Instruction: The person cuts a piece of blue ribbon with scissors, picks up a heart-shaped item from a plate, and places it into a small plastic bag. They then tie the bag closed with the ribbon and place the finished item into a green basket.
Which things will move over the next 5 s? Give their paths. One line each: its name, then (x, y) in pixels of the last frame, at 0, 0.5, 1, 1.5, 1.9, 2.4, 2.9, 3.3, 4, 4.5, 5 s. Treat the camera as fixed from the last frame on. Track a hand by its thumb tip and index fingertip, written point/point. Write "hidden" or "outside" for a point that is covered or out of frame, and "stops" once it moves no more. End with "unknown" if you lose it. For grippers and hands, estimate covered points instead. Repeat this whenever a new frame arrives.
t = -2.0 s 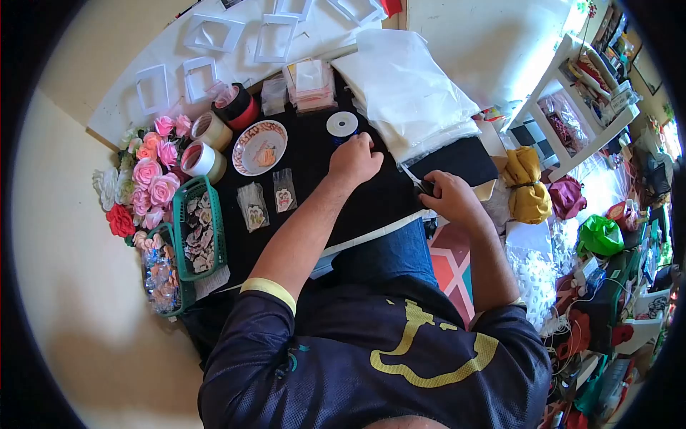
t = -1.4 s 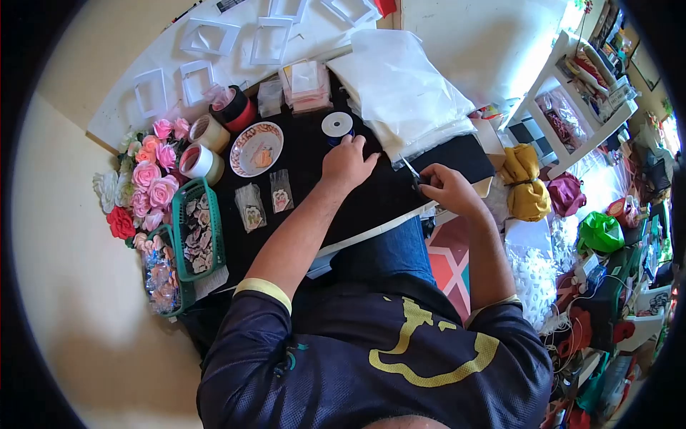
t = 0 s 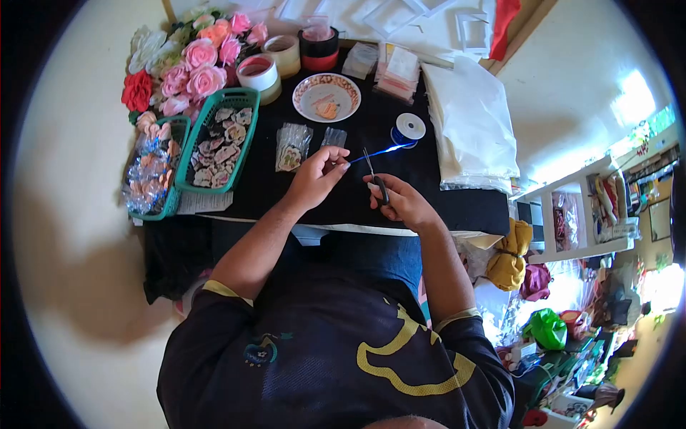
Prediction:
black-handled scissors: (376, 180) (375, 181) (375, 183) (373, 184) (397, 184) (445, 195) (448, 200) stops
short piece of blue ribbon: (356, 160) (350, 163) (350, 164) (349, 164) (350, 162) (354, 166) (347, 156) (367, 140) stops
peach heart-shaped item: hidden hidden hidden hidden hidden hidden hidden hidden (326, 105) (342, 110) (323, 103)
left hand: (346, 168)/(347, 155) (341, 172)/(342, 152) (344, 174)/(342, 153) (344, 173)/(342, 164) (345, 171)/(343, 163) (348, 175)/(347, 166) (344, 167)/(339, 157) (330, 112)/(318, 101) (327, 106)/(315, 104) (344, 112)/(339, 116) (326, 108)/(318, 106)

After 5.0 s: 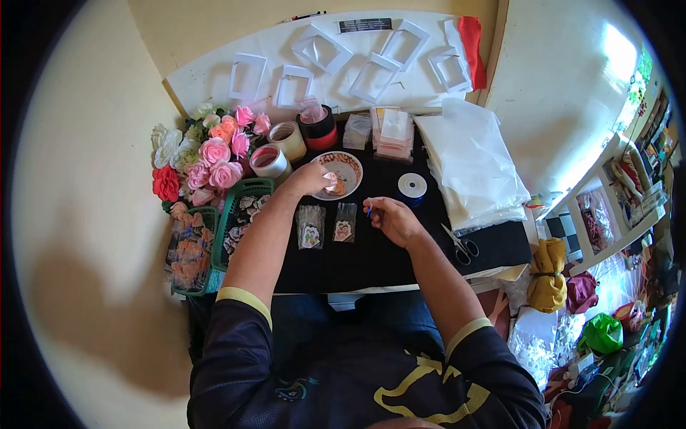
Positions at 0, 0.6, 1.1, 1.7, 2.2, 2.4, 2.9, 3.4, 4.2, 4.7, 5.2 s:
short piece of blue ribbon: (369, 211) (367, 208) (366, 206) (348, 237) (346, 238) (346, 239) (348, 238) hidden hidden hidden (348, 237)
peach heart-shaped item: (330, 180) (321, 172) (339, 213) (342, 236) (342, 236) (342, 238) (345, 239) (348, 241) hidden hidden (347, 242)
left hand: (333, 184)/(327, 184) (325, 175)/(318, 176) (342, 216)/(347, 217) (345, 237)/(351, 236) (344, 240)/(350, 236) (345, 239)/(350, 238) (348, 244)/(351, 235) (350, 246)/(351, 237) (352, 248)/(351, 238) (352, 249)/(353, 239) (348, 245)/(348, 230)
right hand: (374, 200)/(366, 202) (369, 206)/(366, 199) (371, 206)/(370, 203) (355, 245)/(356, 241) (353, 248)/(354, 243) (351, 249)/(352, 244) (353, 246)/(353, 240) (353, 245)/(351, 238) (354, 243)/(356, 239) (353, 241)/(357, 233) (355, 244)/(360, 239)

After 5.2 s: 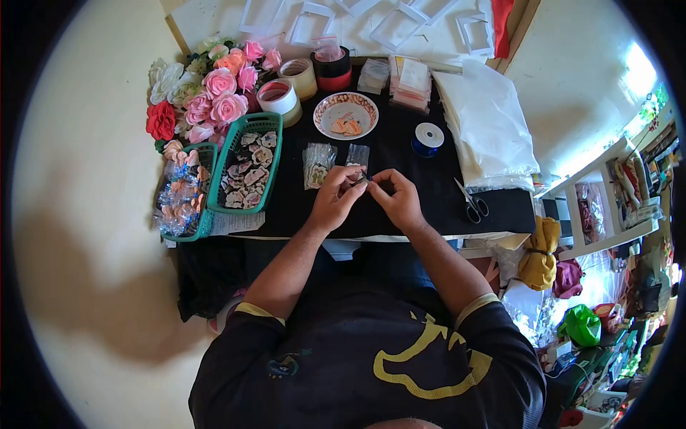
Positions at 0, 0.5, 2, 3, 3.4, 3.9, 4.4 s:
short piece of blue ribbon: (363, 178) (363, 182) (392, 161) (375, 168) stops
peach heart-shaped item: (361, 183) (369, 190) (406, 169) (395, 173) stops
small clear plastic bag with sticker: (357, 160) (357, 160) (373, 163) (369, 171) stops
left hand: (363, 186)/(364, 170) (356, 184)/(358, 181) (376, 175)/(365, 164) (365, 173)/(365, 172) stops
right hand: (369, 186)/(375, 182) (370, 190)/(371, 186) (396, 162)/(394, 166) (380, 170)/(382, 171) stops

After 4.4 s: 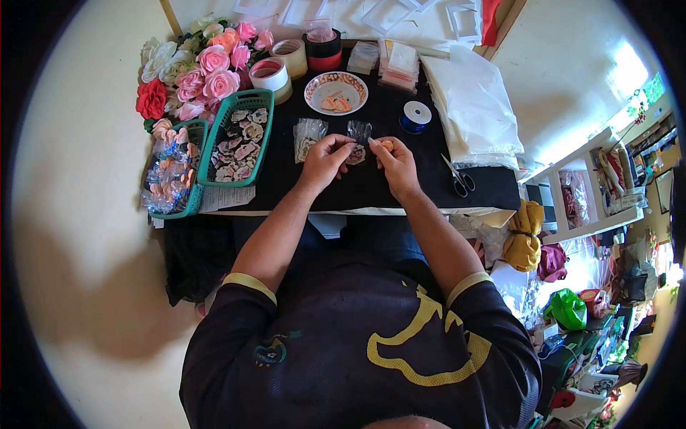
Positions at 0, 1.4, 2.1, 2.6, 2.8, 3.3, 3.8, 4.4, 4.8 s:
right hand: (372, 143)/(372, 144) (366, 147)/(364, 147) (366, 148)/(365, 148) (363, 151)/(362, 149) stops

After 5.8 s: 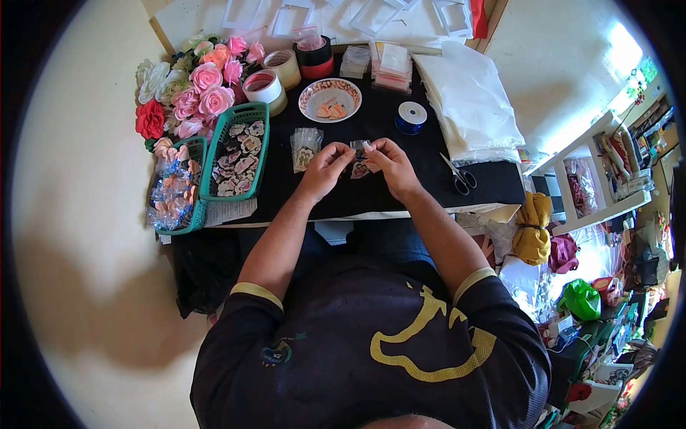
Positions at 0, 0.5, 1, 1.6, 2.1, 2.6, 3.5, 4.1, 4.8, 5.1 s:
peach heart-shaped item: (372, 164) (370, 166) (374, 156) hidden hidden hidden (369, 168) hidden hidden (169, 144)
small clear plastic bag with sticker: (360, 161) (358, 164) (356, 158) (354, 161) (354, 163) (357, 163) (356, 167) (360, 171) (185, 131) (174, 156)
left hand: (351, 154)/(352, 155) (357, 160)/(358, 159) (351, 153)/(355, 154) (351, 155)/(354, 154) (351, 156)/(354, 156) (354, 155)/(357, 150) (354, 154)/(352, 157) (354, 157)/(354, 156) (173, 130)/(160, 122) (165, 152)/(157, 149)
right hand: (368, 147)/(367, 149) (369, 147)/(368, 149) (360, 155)/(360, 155) (360, 156)/(360, 157) (360, 156)/(360, 159) (371, 148)/(365, 150) (367, 150)/(366, 152) (361, 160)/(362, 162) (374, 145)/(366, 153) (371, 147)/(365, 153)

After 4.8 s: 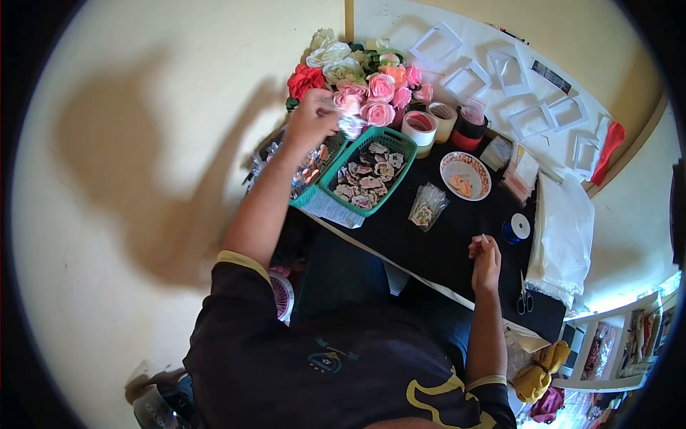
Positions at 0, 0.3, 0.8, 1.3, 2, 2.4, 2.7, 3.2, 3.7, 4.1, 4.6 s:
black-handled scissors: (524, 295) (524, 295) (524, 295) (524, 295) (526, 301) (525, 306) (515, 300) (481, 271) (467, 258) stops
small clear plastic bag with sticker: (347, 122) (314, 131) (314, 131) hidden hidden hidden hidden hidden hidden hidden hidden
left hand: (339, 114)/(329, 97) (309, 122)/(302, 113) (318, 133)/(308, 123) (369, 132)/(357, 122) (525, 259)/(526, 247) (526, 269)/(523, 256) (514, 267)/(517, 260) (485, 237)/(486, 225) (462, 235)/(463, 224) (457, 241)/(457, 227) (455, 242)/(458, 227)
right hand: (486, 238)/(476, 240) (482, 238)/(474, 239) (480, 238)/(472, 241) (485, 238)/(477, 242) (528, 315)/(534, 307) (523, 318)/(532, 311) (519, 312)/(520, 302) (490, 276)/(479, 273) (474, 260)/(464, 257) (471, 263)/(462, 258) (469, 263)/(461, 258)

